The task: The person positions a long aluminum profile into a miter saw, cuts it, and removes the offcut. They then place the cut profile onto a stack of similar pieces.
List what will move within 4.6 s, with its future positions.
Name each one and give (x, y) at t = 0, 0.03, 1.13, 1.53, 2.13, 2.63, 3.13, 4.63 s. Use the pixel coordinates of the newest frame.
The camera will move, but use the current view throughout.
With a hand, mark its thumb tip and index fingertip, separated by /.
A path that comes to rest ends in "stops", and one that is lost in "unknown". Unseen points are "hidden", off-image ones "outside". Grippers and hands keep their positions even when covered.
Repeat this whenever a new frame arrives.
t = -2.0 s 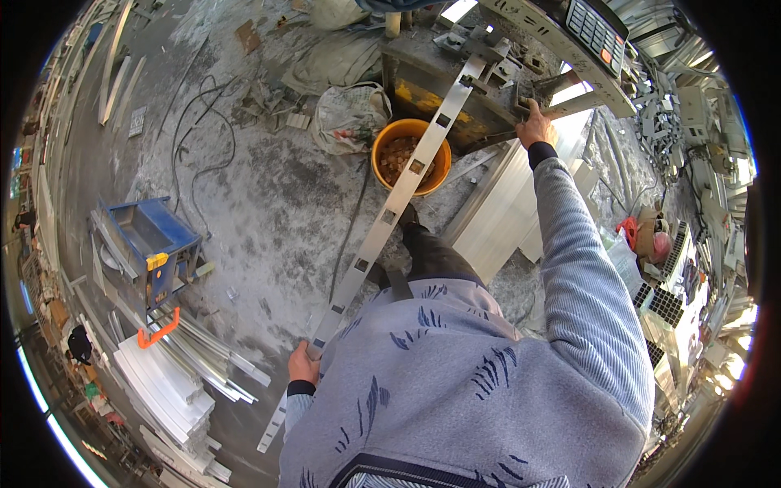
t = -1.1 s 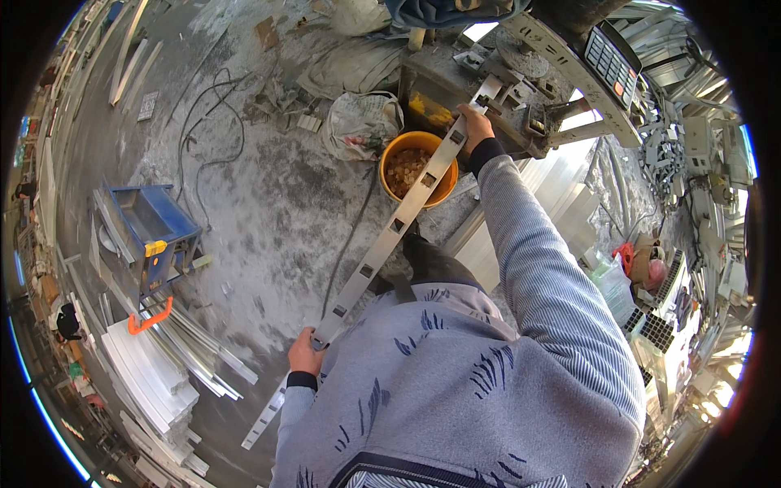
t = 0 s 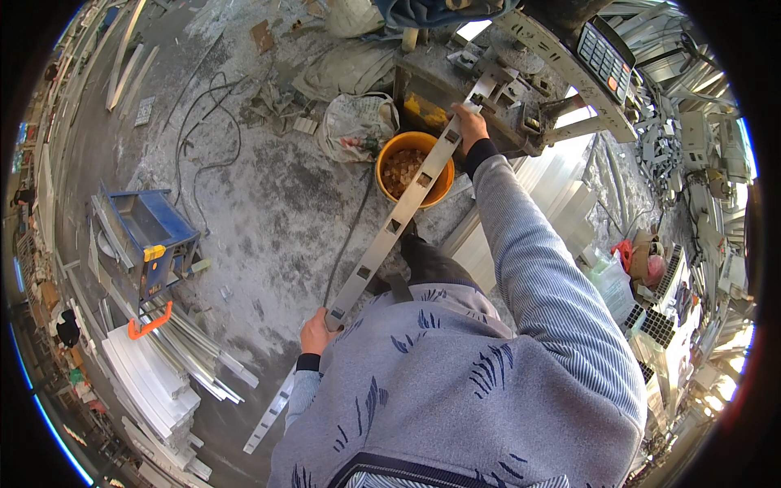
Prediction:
left hand: (342, 327)/(326, 315) (342, 327)/(326, 315) (310, 360)/(300, 353) (313, 348)/(306, 339) (317, 349)/(309, 343) (320, 352)/(311, 344) (318, 352)/(312, 343) (339, 331)/(327, 317)
right hand: (453, 104)/(450, 107) (454, 104)/(450, 106) (417, 156)/(419, 159) (430, 142)/(428, 145) (523, 139)/(538, 123) (522, 142)/(532, 120) (464, 104)/(461, 108) (459, 101)/(455, 105)

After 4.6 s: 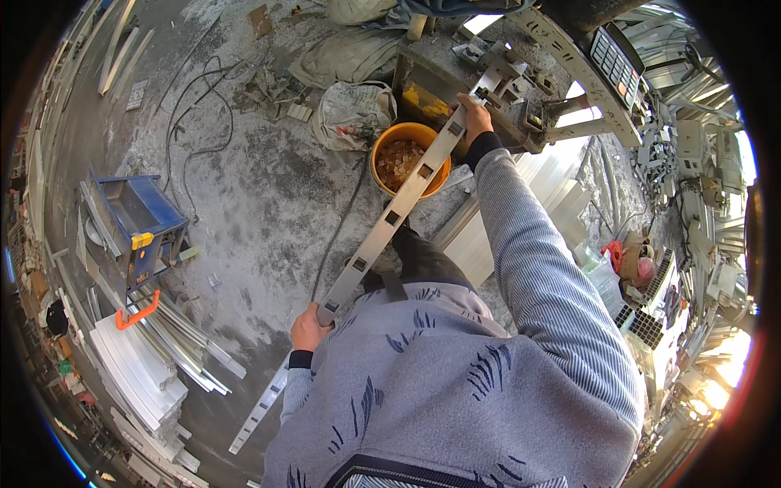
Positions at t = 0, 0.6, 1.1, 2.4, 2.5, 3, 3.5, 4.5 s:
left hand: (331, 323)/(318, 309) (306, 351)/(297, 341) (301, 359)/(291, 349) (305, 348)/(298, 342) stops
right hand: (461, 94)/(457, 97) (428, 137)/(428, 141) (420, 144)/(420, 148) (431, 131)/(429, 136) (431, 131)/(429, 136) (492, 131)/(493, 127) (526, 135)/(537, 118) (457, 101)/(455, 105)

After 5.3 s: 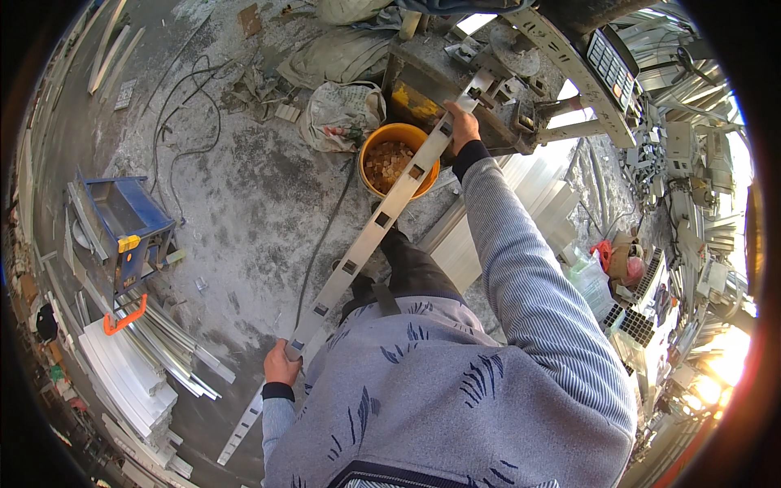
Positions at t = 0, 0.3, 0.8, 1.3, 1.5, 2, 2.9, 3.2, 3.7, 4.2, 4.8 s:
long aluminum profile with square holes: (353, 261) (354, 261) (351, 265) (347, 270) (351, 271) (334, 280) (332, 210) (349, 168) (378, 113) (411, 50) (401, 64)
left hand: (297, 355)/(288, 349) (303, 357)/(288, 346) (298, 358)/(288, 346) (295, 359)/(284, 349) (299, 361)/(288, 350) (268, 409)/(256, 396) (274, 329)/(269, 310) (288, 293)/(284, 265) (408, 48)/(408, 62) (279, 129)/(286, 130) (339, 187)/(308, 142)
right hand: (447, 102)/(444, 105) (447, 102)/(445, 105) (448, 101)/(446, 105) (446, 107)/(442, 111) (448, 107)/(445, 110) (365, 205)/(364, 201) (432, 15)/(479, 20) (433, 102)/(435, 76) (317, 225)/(304, 197) (421, 11)/(409, 13) (289, 254)/(281, 237)

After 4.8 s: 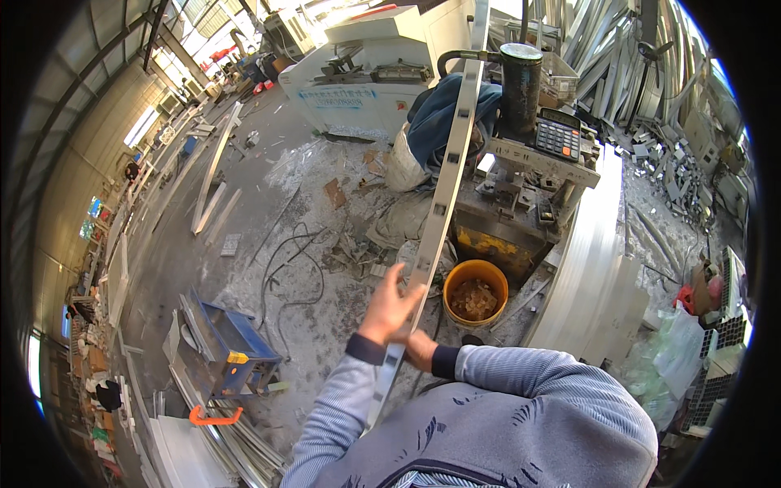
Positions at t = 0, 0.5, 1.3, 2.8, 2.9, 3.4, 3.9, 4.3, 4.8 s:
long aluminum profile with square holes: (442, 207) (423, 240) (348, 291) (287, 404) (289, 404) (320, 406) (325, 411) (323, 413) (323, 402)
short aluminum tube piece: hidden hidden hidden hidden hidden hidden hidden (465, 260) (470, 286)
left hand: (420, 292)/(397, 269) (354, 417)/(343, 405) (338, 469)/(334, 459) (305, 388)/(301, 386) (302, 389)/(299, 387) (280, 417)/(282, 417) (268, 426)/(266, 433) (265, 424)/(261, 435) (271, 418)/(274, 420)
right hand: (389, 350)/(383, 338) (418, 327)/(408, 319) (353, 355)/(333, 298) (470, 334)/(465, 323) (467, 319)/(464, 307) (459, 260)/(456, 259) (468, 255)/(466, 256) (469, 254)/(467, 254) (470, 276)/(467, 278)

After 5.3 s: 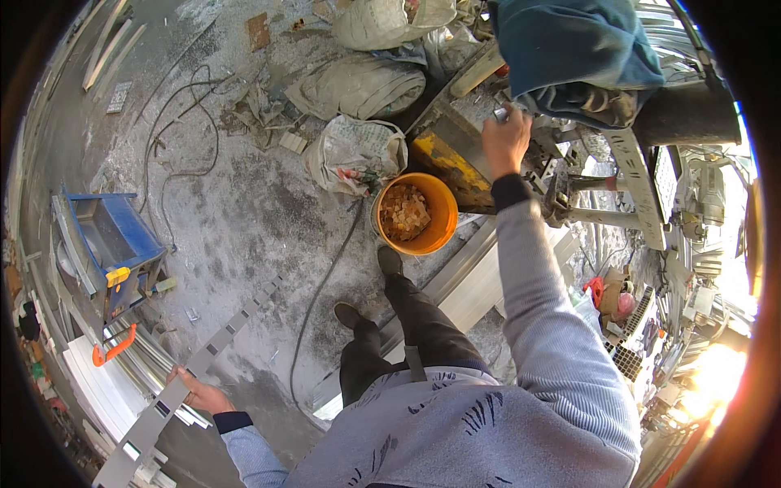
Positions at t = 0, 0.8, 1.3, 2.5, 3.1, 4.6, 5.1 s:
long aluminum profile with square holes: (199, 364) (195, 387) (150, 338) (298, 139) (416, 155) (463, 143) (463, 143)
short aluminum tube piece: (500, 116) hidden hidden hidden (537, 257) (496, 196) (505, 188)
left hand: (177, 372)/(178, 367) (199, 359)/(198, 359) (179, 312)/(178, 312) (298, 221)/(293, 206) (354, 211)/(362, 199) (470, 197)/(463, 173) (515, 191)/(505, 189)
right hand: (493, 121)/(502, 113) (505, 83)/(515, 76) (510, 85)/(517, 83) (497, 128)/(498, 129) (494, 300)/(493, 269) (480, 197)/(479, 193) (483, 195)/(481, 190)

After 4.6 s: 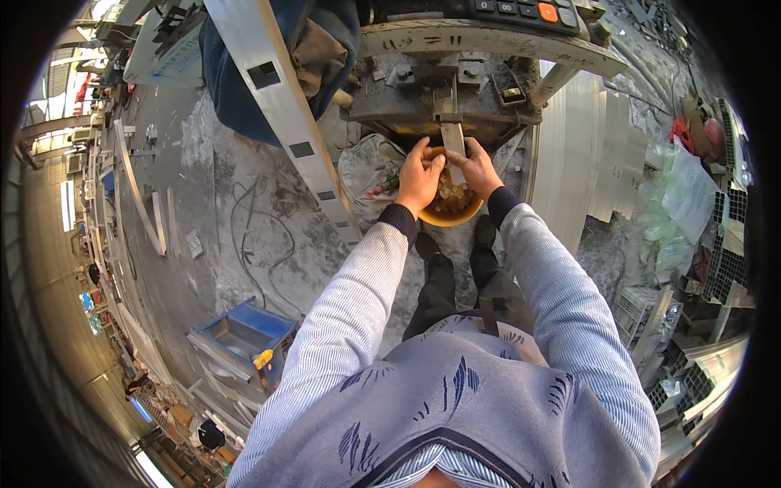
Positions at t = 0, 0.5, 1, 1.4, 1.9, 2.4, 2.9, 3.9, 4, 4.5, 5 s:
long aluminum profile with square holes: (317, 181) (317, 181) (317, 181) (317, 181) (317, 181) (317, 181) (317, 181) (317, 181) (317, 181) (320, 172) (331, 144)
short aluminum tube piece: (453, 144) (445, 136) (444, 135) (441, 131) (437, 132) (434, 130) (437, 111) (438, 91) stops
left hand: (439, 158)/(424, 141) (446, 136)/(445, 138) (441, 145)/(435, 138) (437, 176)/(429, 164) (434, 185)/(429, 168) (429, 183)/(427, 166) (431, 152)/(428, 146) (422, 243)/(417, 235) (409, 245)/(403, 235) (361, 199)/(312, 183) (363, 182)/(353, 180)
right hand: (448, 152)/(453, 145) (441, 153)/(445, 146) (440, 151)/(442, 147) (438, 151)/(440, 150) (432, 145)/(436, 143) (433, 139)/(435, 138) (444, 137)/(446, 132) (449, 159)/(451, 118) (438, 157)/(435, 116) (552, 270)/(556, 255) (490, 372)/(492, 370)

